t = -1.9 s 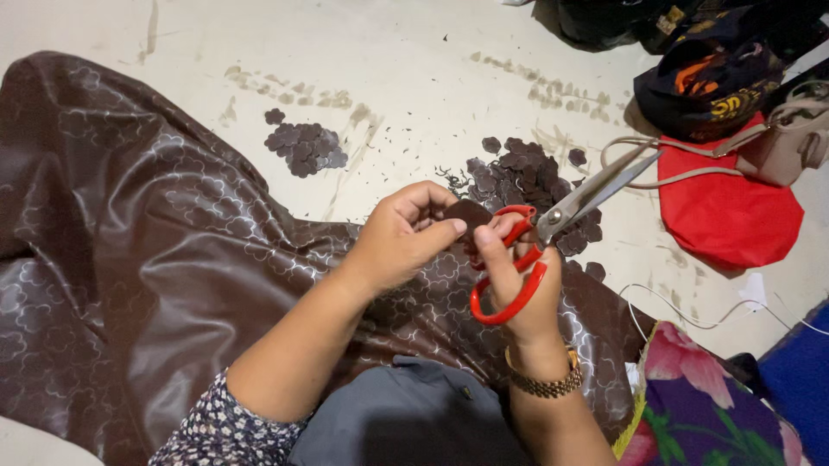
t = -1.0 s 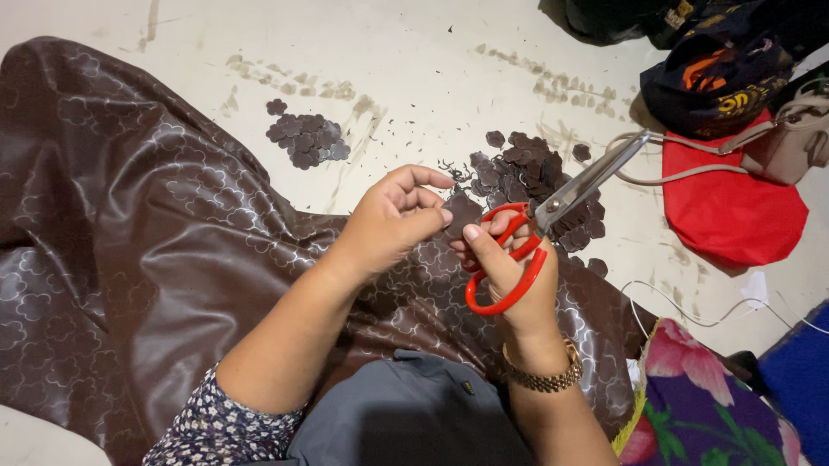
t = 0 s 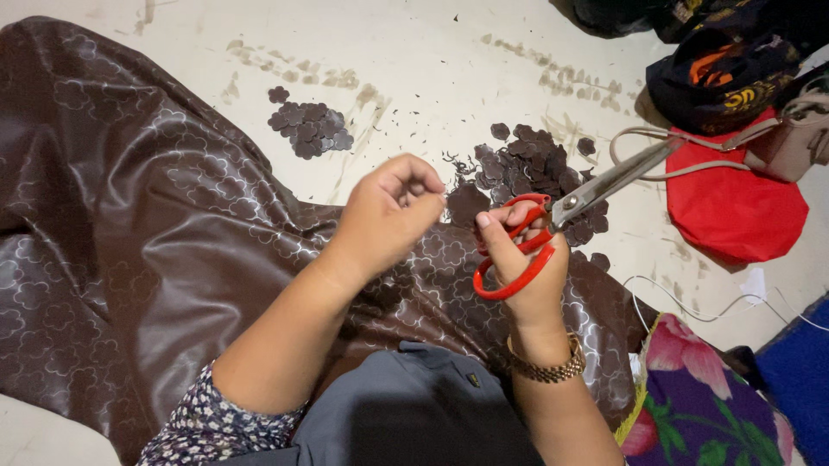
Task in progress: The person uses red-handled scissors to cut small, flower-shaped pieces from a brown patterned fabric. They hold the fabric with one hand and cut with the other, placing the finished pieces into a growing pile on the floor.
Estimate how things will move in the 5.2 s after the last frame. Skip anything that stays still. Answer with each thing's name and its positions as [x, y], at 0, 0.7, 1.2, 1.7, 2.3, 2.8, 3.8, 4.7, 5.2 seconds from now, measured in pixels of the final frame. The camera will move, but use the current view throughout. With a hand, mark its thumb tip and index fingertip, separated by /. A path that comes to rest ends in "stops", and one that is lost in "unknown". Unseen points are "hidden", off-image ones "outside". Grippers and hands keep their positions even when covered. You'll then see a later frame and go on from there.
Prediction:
red-handled scissors: [560, 212] [562, 208] [527, 208] [461, 234] [446, 228] [452, 220] [464, 230] stops
small brown flower-shaped fabric piece: [466, 205] [468, 209] [460, 202] [441, 170] [433, 166] [427, 162] [444, 163] [444, 165] [451, 170]
left hand: [439, 200]/[440, 192] [445, 203]/[460, 197] [457, 207]/[458, 196] [434, 177]/[429, 163] [426, 170]/[426, 157] [422, 168]/[423, 156] [441, 171]/[428, 172] [441, 174]/[428, 175] [449, 182]/[434, 182]
right hand: [487, 222]/[509, 220] [502, 215]/[516, 223] [473, 229]/[490, 230] [424, 265]/[435, 254] [428, 287]/[434, 251] [435, 265]/[461, 234] [472, 267]/[439, 253] [465, 259]/[444, 266] [468, 259]/[442, 259]

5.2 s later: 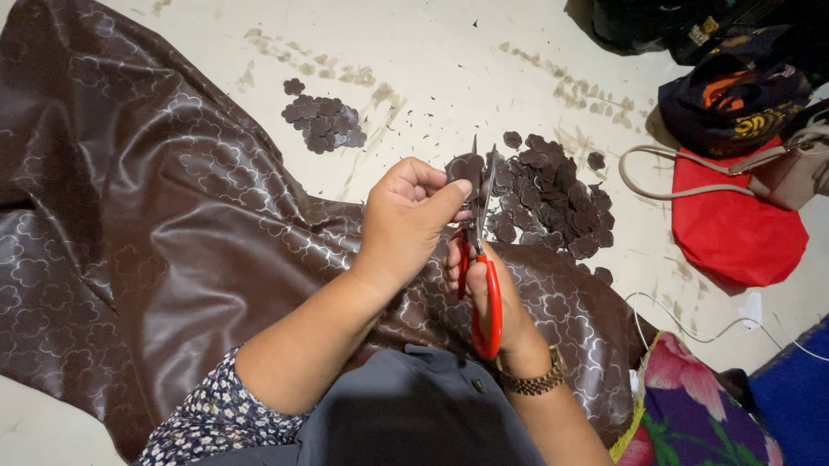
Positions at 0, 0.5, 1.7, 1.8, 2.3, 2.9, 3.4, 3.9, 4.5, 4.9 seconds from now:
small brown flower-shaped fabric piece: [465, 175] [465, 174] [462, 179] [462, 180] [465, 190] [457, 204] [465, 211] [472, 211] [465, 209] [460, 207]
left hand: [463, 186]/[447, 185] [461, 183]/[445, 183] [458, 189]/[445, 185] [456, 188]/[444, 185] [461, 197]/[449, 194] [464, 207]/[460, 205] [466, 211]/[465, 217] [474, 211]/[464, 218] [466, 210]/[461, 214] [459, 207]/[459, 201]
right hand: [478, 265]/[449, 263] [478, 262]/[455, 269] [473, 265]/[451, 269] [472, 266]/[452, 271] [476, 272]/[446, 261] [483, 276]/[448, 268] [491, 281]/[444, 256] [487, 264]/[453, 251] [483, 265]/[455, 268] [476, 264]/[455, 274]

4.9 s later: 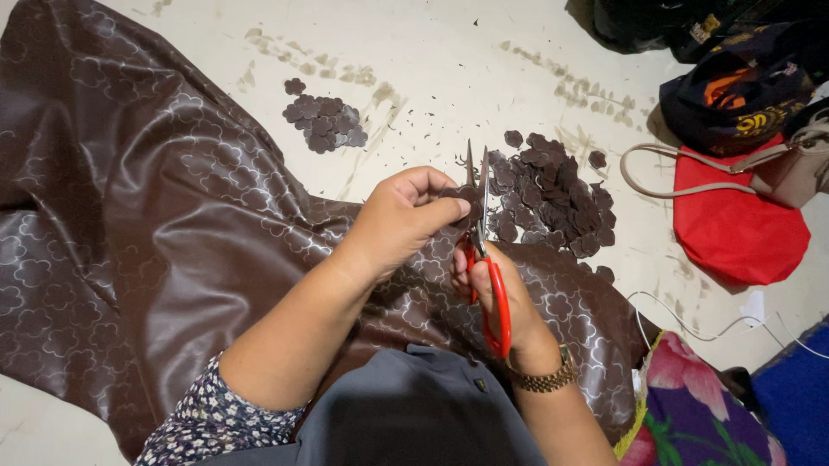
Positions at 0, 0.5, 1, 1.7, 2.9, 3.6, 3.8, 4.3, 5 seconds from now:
small brown flower-shaped fabric piece: [461, 206] [447, 196] [447, 197] [447, 195] [446, 179] [456, 180] [452, 180] stops
left hand: [461, 206]/[460, 200] [454, 197]/[456, 197] [455, 199]/[454, 208] [458, 196]/[451, 207] [452, 185]/[456, 185] [460, 194]/[463, 200] [458, 195]/[460, 201] [452, 194]/[449, 208] [448, 195]/[445, 209]

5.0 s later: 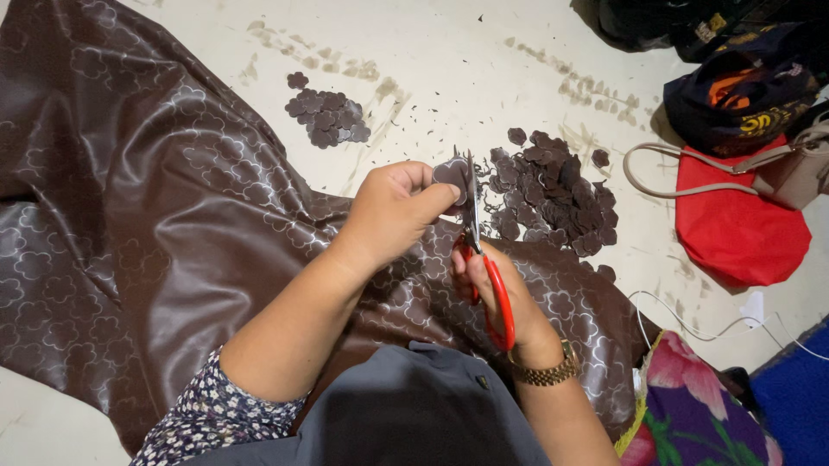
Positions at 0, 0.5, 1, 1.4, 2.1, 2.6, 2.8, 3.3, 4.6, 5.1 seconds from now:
small brown flower-shaped fabric piece: [451, 180] [454, 186] [453, 185] [456, 190] [459, 195] [465, 202] [465, 200] [471, 205] [478, 203] [450, 195]
left hand: [452, 192]/[448, 206] [454, 200]/[447, 210] [455, 194]/[451, 204] [454, 195]/[457, 203] [458, 198]/[457, 197] [467, 207]/[461, 212] [466, 201]/[466, 207] [473, 208]/[468, 214] [478, 204]/[470, 216] [459, 187]/[464, 198]
right hand: [474, 252]/[460, 277] [470, 263]/[449, 269] [472, 256]/[456, 275] [471, 265]/[447, 267] [475, 269]/[446, 267] [483, 268]/[449, 253] [485, 269]/[449, 262] [488, 263]/[452, 250] [490, 247]/[462, 263] [466, 262]/[443, 260]

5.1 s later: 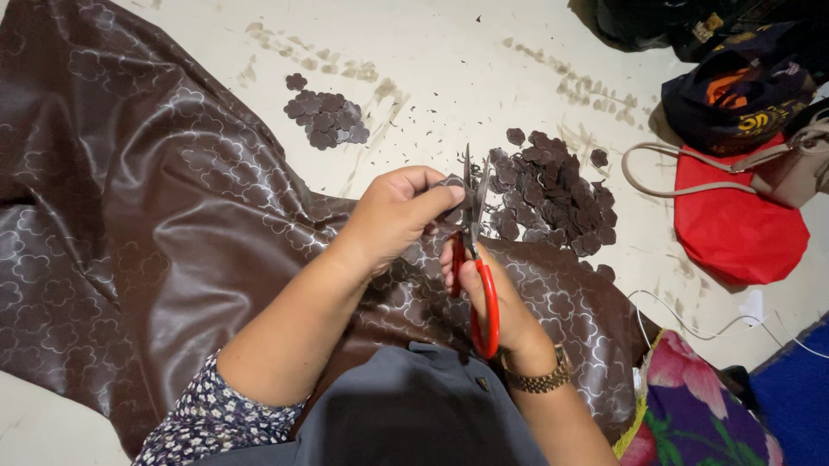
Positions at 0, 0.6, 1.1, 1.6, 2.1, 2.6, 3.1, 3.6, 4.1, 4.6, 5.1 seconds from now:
left hand: [459, 188]/[464, 199] [460, 189]/[460, 206] [457, 188]/[460, 183] [451, 194]/[448, 185] [455, 192]/[450, 182] [451, 194]/[448, 185] [452, 194]/[448, 184] [460, 193]/[466, 195] [454, 198]/[460, 198] [447, 187]/[457, 194] [449, 190]/[444, 210]
right hand: [466, 263]/[442, 261] [470, 256]/[445, 265] [472, 252]/[452, 269] [462, 266]/[436, 268] [467, 258]/[440, 271] [466, 258]/[446, 277] [466, 262]/[449, 278] [471, 254]/[451, 269] [470, 262]/[451, 276] stops

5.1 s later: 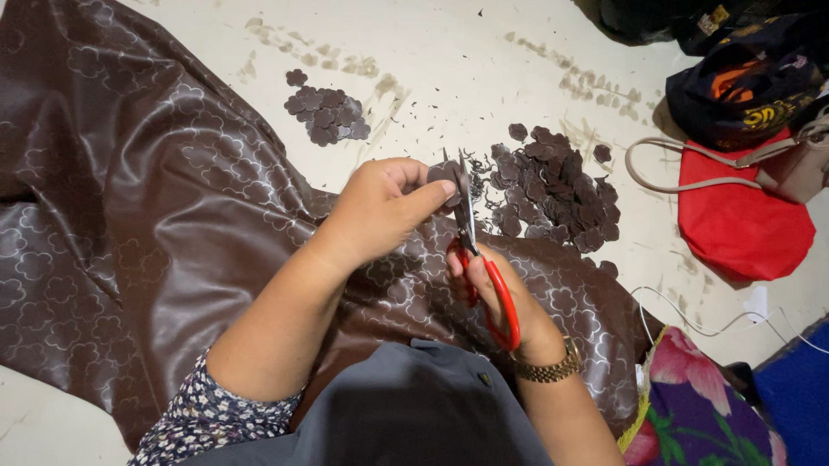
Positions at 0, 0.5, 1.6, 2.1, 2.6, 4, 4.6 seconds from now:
small brown flower-shaped fabric piece: [444, 181] [445, 189] [448, 193] [457, 206] [462, 200] [463, 201] [455, 197]
left hand: [450, 186]/[445, 206] [445, 198]/[439, 212] [454, 200]/[450, 197] [459, 211]/[459, 210] [462, 197]/[462, 204] [461, 200]/[462, 198] [454, 192]/[454, 191]
right hand: [473, 257]/[455, 279] [472, 271]/[448, 279] [470, 269]/[447, 274] [476, 270]/[443, 255] [481, 268]/[444, 254] [484, 251]/[461, 270] [481, 252]/[462, 273]

